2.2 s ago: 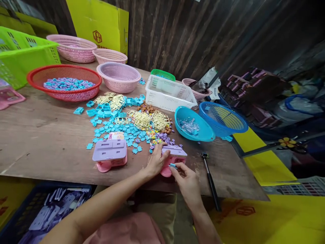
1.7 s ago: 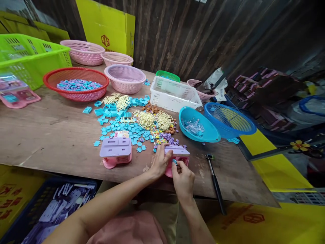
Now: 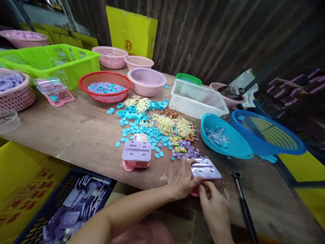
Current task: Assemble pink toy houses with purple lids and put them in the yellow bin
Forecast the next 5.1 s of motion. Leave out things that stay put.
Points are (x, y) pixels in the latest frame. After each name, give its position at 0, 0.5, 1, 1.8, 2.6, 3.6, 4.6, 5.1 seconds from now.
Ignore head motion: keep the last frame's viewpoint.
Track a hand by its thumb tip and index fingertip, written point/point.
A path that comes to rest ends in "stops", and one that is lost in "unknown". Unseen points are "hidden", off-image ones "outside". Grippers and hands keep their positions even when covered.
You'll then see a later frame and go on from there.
small flat blue plastic piece: hidden hidden (161, 153) (140, 157) (138, 159) hidden hidden hidden
blue plastic dispenser part: hidden hidden hidden hidden hidden hidden (222, 189) (215, 188)
left hand: (201, 174)/(195, 160) (145, 180)/(149, 171) (136, 156)/(134, 142) (134, 146)/(133, 141) (134, 151)/(132, 142) (138, 118)/(138, 114) (161, 165)/(163, 162) (194, 179)/(198, 162)
right hand: (202, 181)/(201, 184) (165, 150)/(163, 149) (162, 154)/(162, 153) (139, 158)/(138, 162) (137, 161)/(134, 167) (148, 118)/(145, 118) (216, 183)/(215, 187) (215, 189)/(214, 182)

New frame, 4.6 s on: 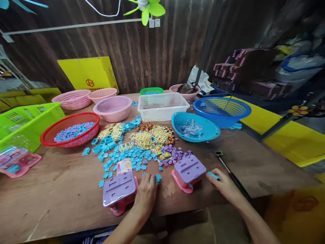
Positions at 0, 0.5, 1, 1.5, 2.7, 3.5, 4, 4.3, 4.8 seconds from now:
pink toy house with purple lid: (189, 172) (191, 171) (187, 167) (188, 165) (187, 162) (191, 170) (190, 168) (192, 168) (195, 170)
blue plastic dispenser part: (214, 176) (210, 178) (188, 174) (185, 170) (180, 166) (189, 178) (187, 177) (193, 180) (196, 184)
left hand: (154, 182)/(156, 178) (186, 181)/(182, 162) (178, 166)/(176, 158) (177, 163)/(178, 158) (180, 165)/(176, 158) unknown
right hand: (206, 173)/(209, 178) (210, 180)/(208, 173) (187, 178)/(190, 172) (185, 174)/(183, 168) (184, 172)/(184, 168) (192, 174)/(195, 159) (191, 172)/(195, 162) (195, 174)/(198, 162) (160, 187)/(150, 180)

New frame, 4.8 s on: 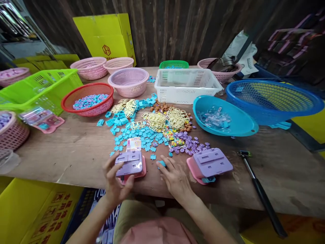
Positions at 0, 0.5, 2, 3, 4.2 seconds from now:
pink toy house with purple lid: (129, 165) (134, 163) (135, 158) (137, 153) (135, 151)
blue plastic dispenser part: (161, 164) (164, 170) (142, 172) (132, 160) (128, 156)
left hand: (133, 176)/(125, 164) (127, 166)/(125, 154) (119, 163)/(123, 150) (128, 160)/(127, 151) (130, 159)/(126, 148)
right hand: (166, 172)/(158, 163) (171, 171)/(161, 162) (146, 176)/(143, 160) (133, 165)/(135, 157) (131, 164)/(129, 158)

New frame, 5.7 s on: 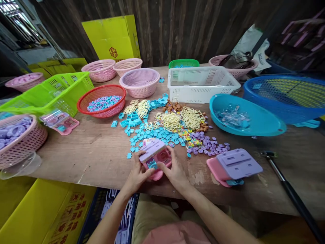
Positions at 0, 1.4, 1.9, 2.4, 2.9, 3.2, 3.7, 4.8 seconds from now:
pink toy house with purple lid: (235, 167) (235, 167) (235, 166) (193, 184) (193, 177) (193, 171) (193, 168) (206, 181)
pink toy house with purple lid: (155, 156) (147, 163) stops
blue plastic dispenser part: (235, 182) (235, 182) (212, 192) (190, 203) (190, 192) (191, 179) (190, 173) (209, 201)
blue plastic dispenser part: (152, 164) (143, 176) stops
small purple plastic knob: hidden hidden hidden hidden hidden (212, 165) (218, 167) hidden
left hand: (152, 167)/(144, 153) (182, 174)/(187, 163) (242, 189)/(232, 158) (187, 200)/(185, 177) (187, 188)/(182, 167) (184, 169)/(180, 157) (182, 161)/(180, 153) (207, 196)/(201, 172)
right hand: (160, 160)/(164, 146) (200, 162)/(189, 151) (255, 166)/(247, 160) (180, 148)/(176, 146) (191, 145)/(191, 149) (213, 165)/(215, 168) (219, 169)/(219, 175) (218, 183)/(222, 191)

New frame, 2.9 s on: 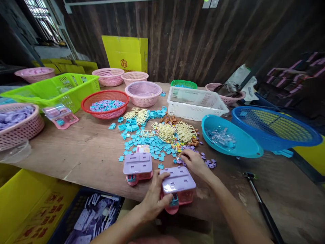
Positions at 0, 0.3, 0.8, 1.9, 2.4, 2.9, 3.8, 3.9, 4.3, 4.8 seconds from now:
pink toy house with purple lid: (178, 186) (179, 180) (179, 177) (189, 191) (203, 189) stops
blue plastic dispenser part: (174, 201) (176, 187) (176, 182) (190, 211) (204, 206) stops
blue plastic dispenser part: (132, 179) (132, 179) (132, 179) (132, 179) (132, 179) (136, 178) (140, 173) (141, 172) (141, 172) (138, 183)
small purple plastic knob: hidden (197, 178) (202, 180) hidden hidden (161, 186) (142, 177) (141, 176) hidden hidden
left hand: (172, 196)/(170, 176) (170, 177)/(169, 166) (170, 169)/(170, 162) (188, 206)/(186, 182) (154, 194)/(159, 183) (134, 171)/(132, 158) (135, 165)/(133, 154) (136, 165)/(134, 154) (137, 164)/(135, 154) (136, 174)/(136, 160)
right hand: (181, 156)/(180, 160) (199, 178)/(200, 182) (203, 182)/(202, 188) (200, 194)/(203, 202) (181, 165)/(177, 161) (166, 181)/(162, 184) (144, 177)/(143, 182) (143, 176)/(142, 181) (142, 175)/(141, 181) (154, 179)/(152, 178)

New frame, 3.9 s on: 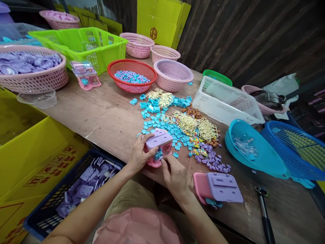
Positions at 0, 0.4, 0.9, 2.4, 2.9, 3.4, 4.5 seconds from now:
pink toy house with purple lid: (219, 189) (219, 189) (219, 189) hidden hidden hidden outside
pink toy house with purple lid: (158, 145) (160, 145) (158, 151) hidden hidden outside outside
blue plastic dispenser part: (158, 155) (159, 154) (154, 163) hidden hidden outside hidden
left hand: (157, 147)/(155, 135) (158, 146)/(156, 135) (155, 155)/(156, 142) unknown
right hand: (164, 159)/(161, 163) (164, 158)/(160, 162) (175, 165)/(172, 163) unknown

